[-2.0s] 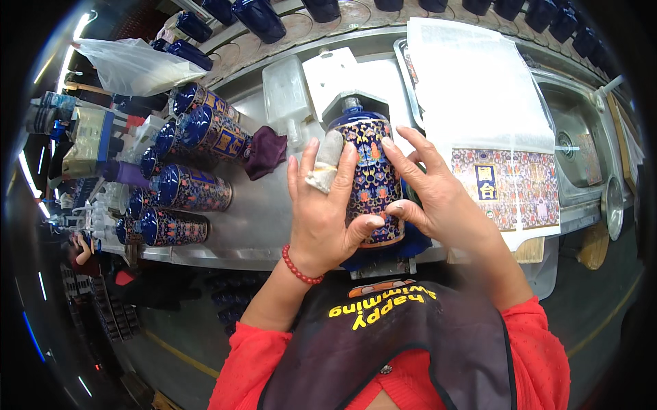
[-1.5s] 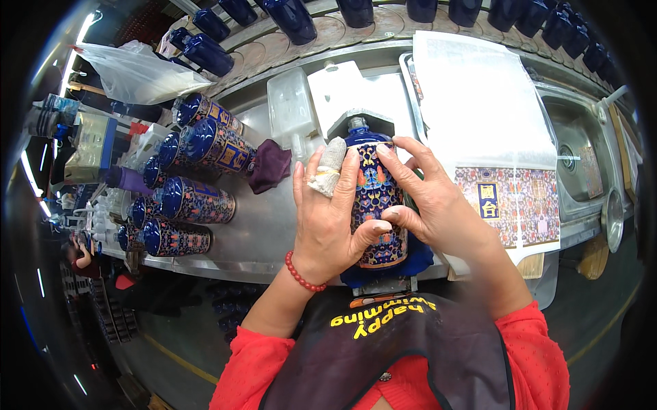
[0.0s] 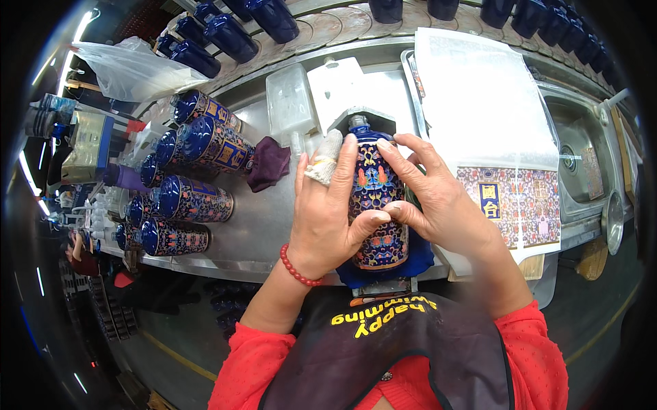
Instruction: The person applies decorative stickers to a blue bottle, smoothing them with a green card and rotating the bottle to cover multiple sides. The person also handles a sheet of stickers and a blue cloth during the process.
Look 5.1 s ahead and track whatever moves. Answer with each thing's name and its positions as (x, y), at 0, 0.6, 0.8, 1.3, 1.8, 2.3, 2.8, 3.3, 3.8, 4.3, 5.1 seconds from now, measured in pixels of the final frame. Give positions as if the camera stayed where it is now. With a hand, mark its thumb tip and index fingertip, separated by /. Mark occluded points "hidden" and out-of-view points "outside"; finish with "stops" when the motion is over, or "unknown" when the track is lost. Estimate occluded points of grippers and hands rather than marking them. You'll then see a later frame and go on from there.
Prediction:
green scraper card: hidden hidden hidden hidden hidden hidden hidden hidden (430, 229) (427, 238) (429, 253)
left hand: (391, 221)/(354, 142) (392, 220)/(353, 141) (390, 220)/(352, 141) (389, 242)/(348, 155) (386, 252)/(349, 164) (387, 268)/(352, 181) (391, 270)/(361, 191) (394, 274)/(361, 191) (392, 287)/(363, 208) (391, 290)/(367, 220) (388, 296)/(372, 241)
right hand: (386, 210)/(383, 144) (389, 207)/(379, 144) (386, 208)/(380, 145) (387, 218)/(384, 155) (389, 234)/(385, 171) (393, 247)/(388, 185) (393, 253)/(386, 198) (394, 253)/(387, 198) (397, 266)/(391, 211) (399, 278)/(391, 225) (414, 284)/(393, 248)

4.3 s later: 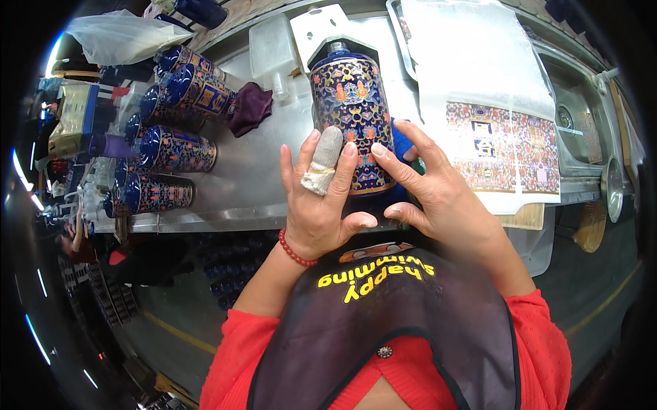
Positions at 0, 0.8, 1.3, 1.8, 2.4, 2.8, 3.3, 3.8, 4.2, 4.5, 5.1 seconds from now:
green scraper card: (417, 166) (420, 187) (460, 181) (378, 116) (379, 132) (408, 153) (405, 156) (406, 153) (404, 152) (403, 155) (417, 172)
left hand: (379, 224)/(350, 147) (377, 233)/(357, 172) (382, 226)/(373, 186) (377, 216)/(377, 185) (356, 230)/(333, 178) (384, 253)/(363, 177) (388, 207)/(365, 114) (378, 243)/(361, 180) (381, 235)/(358, 167) (379, 217)/(355, 140) (360, 225)/(346, 175)
right hand: (388, 213)/(376, 151) (406, 224)/(379, 176) (472, 150)/(434, 128) (399, 134)/(392, 118) (384, 169)/(365, 156) (406, 148)/(406, 137) (401, 149)/(401, 137) (400, 141)/(400, 135) (400, 142)/(399, 135) (401, 146)/(398, 135) (416, 164)/(417, 152)

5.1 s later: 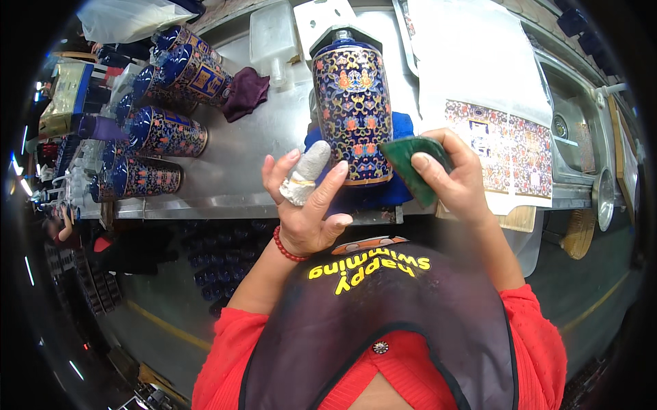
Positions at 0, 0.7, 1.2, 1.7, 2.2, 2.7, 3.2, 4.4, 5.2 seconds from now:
green scraper card: (414, 166) (410, 196) (410, 197) (408, 197) (409, 178) (407, 181) (405, 179) (403, 177) hidden
left hand: (355, 217)/(342, 164) (357, 190)/(343, 153) (360, 183)/(344, 151) (353, 197)/(350, 167) (349, 200)/(353, 175) (352, 198)/(361, 179) (382, 214)/(367, 162) (391, 160)/(335, 67) (383, 125)/(337, 56)
right hand: (414, 158)/(415, 147) (409, 192)/(409, 178) (407, 192)/(408, 177) (411, 191)/(410, 175) (410, 199)/(387, 170) (401, 208)/(379, 175) (405, 203)/(379, 174) (404, 201)/(381, 174) (416, 124)/(391, 72)

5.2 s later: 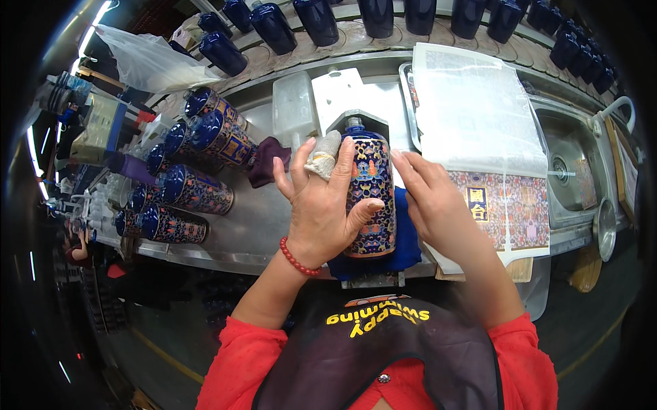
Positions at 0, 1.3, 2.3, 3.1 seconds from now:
green scraper card: hidden (357, 202) (361, 257) (368, 154)
left hand: (386, 205)/(348, 141) (380, 265)/(343, 206) (380, 251)/(335, 196) (376, 254)/(333, 200)
right hand: (417, 198)/(394, 156) (382, 215)/(381, 206) (374, 208)/(371, 201) (382, 169)/(378, 159)

